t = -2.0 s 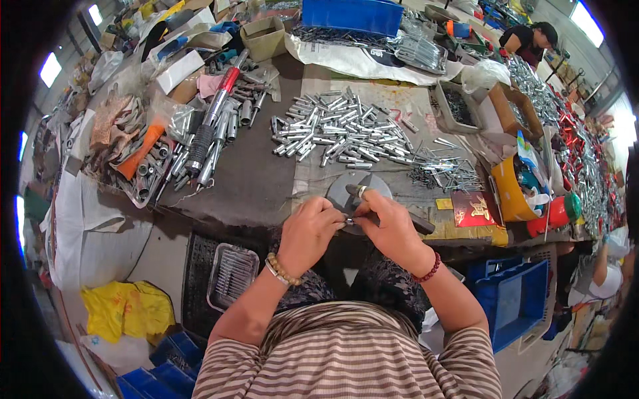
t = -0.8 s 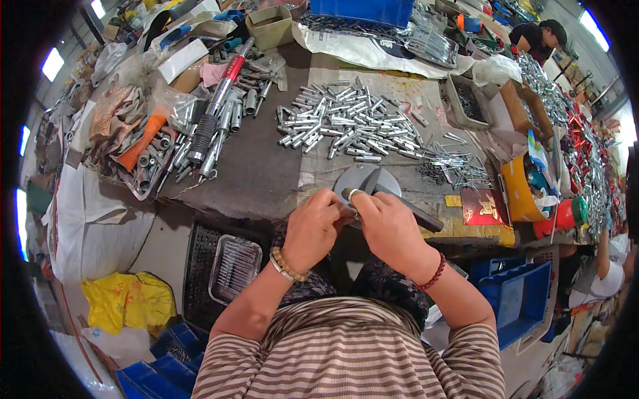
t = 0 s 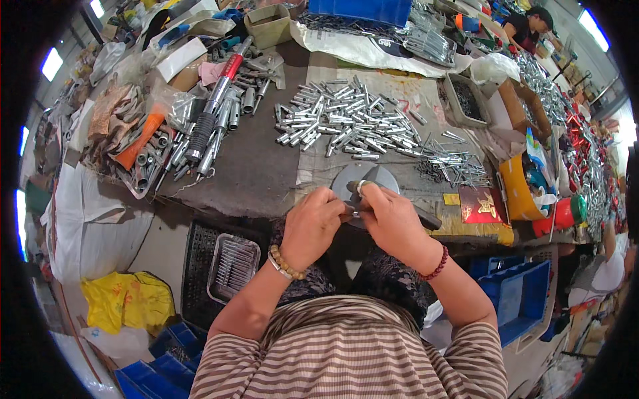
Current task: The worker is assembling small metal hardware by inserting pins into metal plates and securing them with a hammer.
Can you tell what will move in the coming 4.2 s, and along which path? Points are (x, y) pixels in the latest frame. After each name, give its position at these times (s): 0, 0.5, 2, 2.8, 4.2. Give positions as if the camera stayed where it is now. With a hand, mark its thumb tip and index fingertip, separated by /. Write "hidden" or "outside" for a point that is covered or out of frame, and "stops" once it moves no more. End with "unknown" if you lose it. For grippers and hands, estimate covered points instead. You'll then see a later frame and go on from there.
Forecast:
dark-handled hammer: (375, 183) (375, 183) (382, 195) (384, 201) (384, 201)
silver socket with hinged rod: (354, 213) (355, 214) (357, 217) (344, 228) hidden
left hand: (339, 216)/(342, 211) (341, 217)/(342, 212) (340, 219)/(342, 212) (337, 232)/(325, 206) (215, 281)/(212, 278)
right hand: (367, 211)/(361, 195) (365, 212)/(365, 195) (402, 218)/(395, 202) (353, 270)/(360, 262) (339, 276)/(340, 270)

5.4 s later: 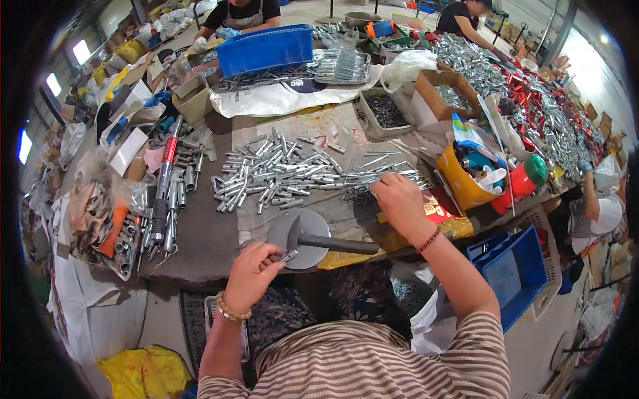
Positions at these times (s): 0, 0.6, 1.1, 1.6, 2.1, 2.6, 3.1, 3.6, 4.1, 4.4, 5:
thin metal rod: hidden (322, 246) (309, 257) (309, 258) (303, 259) hidden hidden hidden hidden (316, 254) (308, 256)
left hand: (281, 266)/(280, 253) (288, 265)/(285, 257) (287, 265)/(286, 258) (287, 266)/(285, 259) (288, 267)/(285, 262) (289, 267)/(288, 261) (270, 262)/(267, 260) (265, 258)/(262, 257) (265, 264)/(260, 262) (291, 262)/(288, 257) (289, 262)/(288, 258)
right hand: (380, 196)/(378, 194) (339, 249)/(345, 237) (328, 260)/(326, 257) (324, 261)/(323, 256) (322, 262)/(315, 258) (361, 209)/(368, 203) (306, 242)/(309, 234) (278, 260)/(282, 252) (277, 262)/(280, 261) (338, 246)/(336, 233) (340, 265)/(332, 258)

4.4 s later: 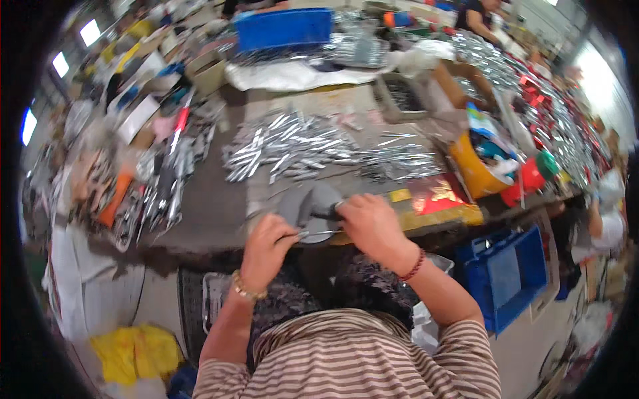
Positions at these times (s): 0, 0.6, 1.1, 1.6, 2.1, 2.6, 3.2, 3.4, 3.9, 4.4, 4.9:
dark-handled hammer: (324, 212) (327, 226) (333, 210) stops
silver metal socket: (301, 234) (296, 234) (301, 236) (289, 243) (224, 318) hidden hidden hidden hidden hidden hidden
thin metal rod: (321, 232) (314, 234) (318, 246) (305, 270) hidden hidden hidden hidden hidden hidden hidden
handful of silver sockets: hidden hidden hidden hidden hidden hidden hidden hidden (242, 166) (252, 173) (253, 190)
left hand: (295, 240)/(293, 234) (294, 240)/(292, 236) (294, 240)/(292, 231) (295, 256)/(278, 235) (227, 317)/(218, 314) (226, 331)/(225, 329) (223, 332)/(218, 329) (196, 316)/(197, 317) (230, 165)/(222, 156) (255, 172)/(246, 165) (234, 191)/(231, 188)
right hand: (344, 225)/(343, 212) (346, 244)/(339, 236) (336, 259)/(341, 247) (310, 283)/(317, 276) (317, 283)/(310, 276) (317, 285)/(310, 279) (321, 286)/(316, 282) (325, 290)/(325, 286) (320, 290)/(321, 276) (319, 288)/(322, 283) (328, 289)/(326, 278)

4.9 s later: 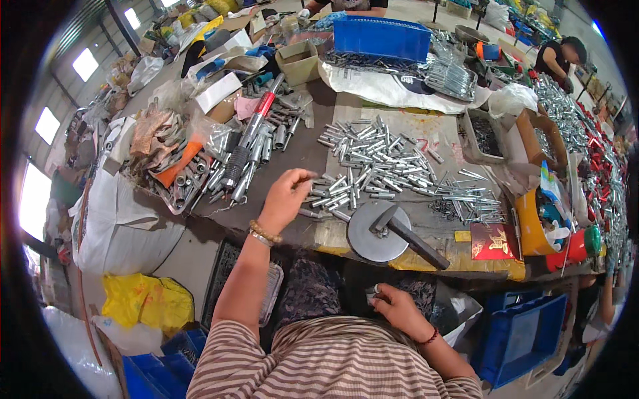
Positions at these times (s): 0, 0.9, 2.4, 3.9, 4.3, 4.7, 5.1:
silver metal socket: hidden (341, 233) (366, 247) stops
left hand: (314, 187)/(311, 183) (339, 227)/(339, 211) (357, 251)/(359, 243) stops
right hand: (370, 303)/(371, 292) (489, 225)/(492, 221) (399, 259)/(398, 254) (379, 244)/(381, 231) (379, 247)/(381, 229) (389, 249)/(387, 233) (420, 264)/(417, 250)

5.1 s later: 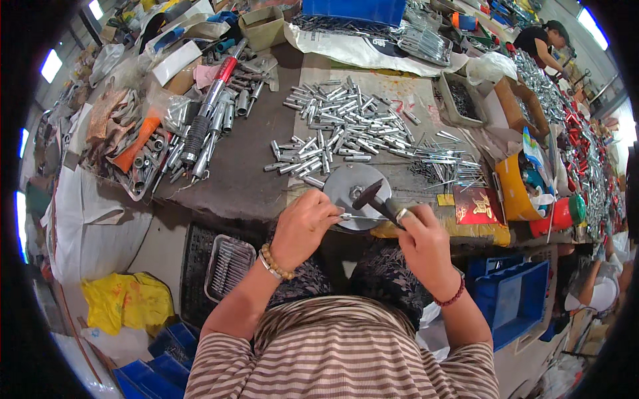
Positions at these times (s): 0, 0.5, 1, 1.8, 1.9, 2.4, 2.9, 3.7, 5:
dark-handled hammer: (381, 207) (375, 201) (370, 202) (376, 225) (373, 222) (380, 193) (385, 197) stops
thin metal rod: (368, 218) (367, 218) (364, 221) (364, 219) (364, 219) (367, 219) (350, 246) hidden hidden
left hand: (335, 219)/(336, 212) (332, 219)/(337, 212) (333, 219)/(336, 213) (336, 219)/(336, 214) (336, 218)/(335, 213) (336, 220)/(338, 213) (332, 228)/(324, 203) (225, 296)/(218, 294) (225, 292)/(225, 293)
right hand: (403, 230)/(399, 215) (396, 224)/(390, 209) (391, 224)/(394, 208) (397, 244)/(394, 238) (392, 246)/(388, 238) (398, 215)/(399, 202) (353, 266)/(360, 261) (341, 272)/(338, 264) (339, 281)/(337, 278)

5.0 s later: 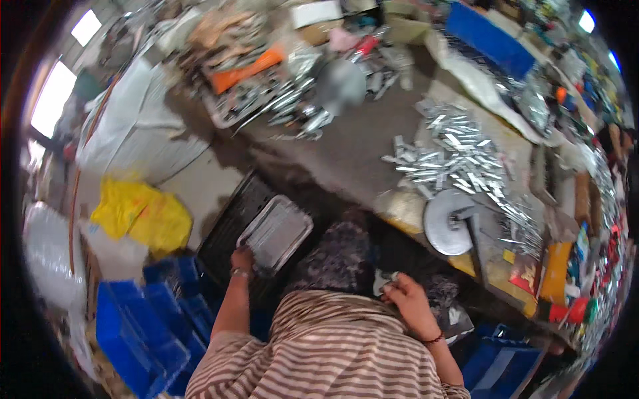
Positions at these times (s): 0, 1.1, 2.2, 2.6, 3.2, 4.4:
left hand: (251, 248)/(251, 249) (426, 228)/(428, 222) (421, 233)/(425, 226) (418, 233)/(424, 226) (419, 232)/(423, 226) (425, 231)/(425, 229)
right hand: (386, 289)/(384, 286) (504, 245)/(506, 235) (453, 254)/(456, 251) (447, 250)/(446, 244) (492, 227)/(499, 228) (440, 246)/(442, 238)

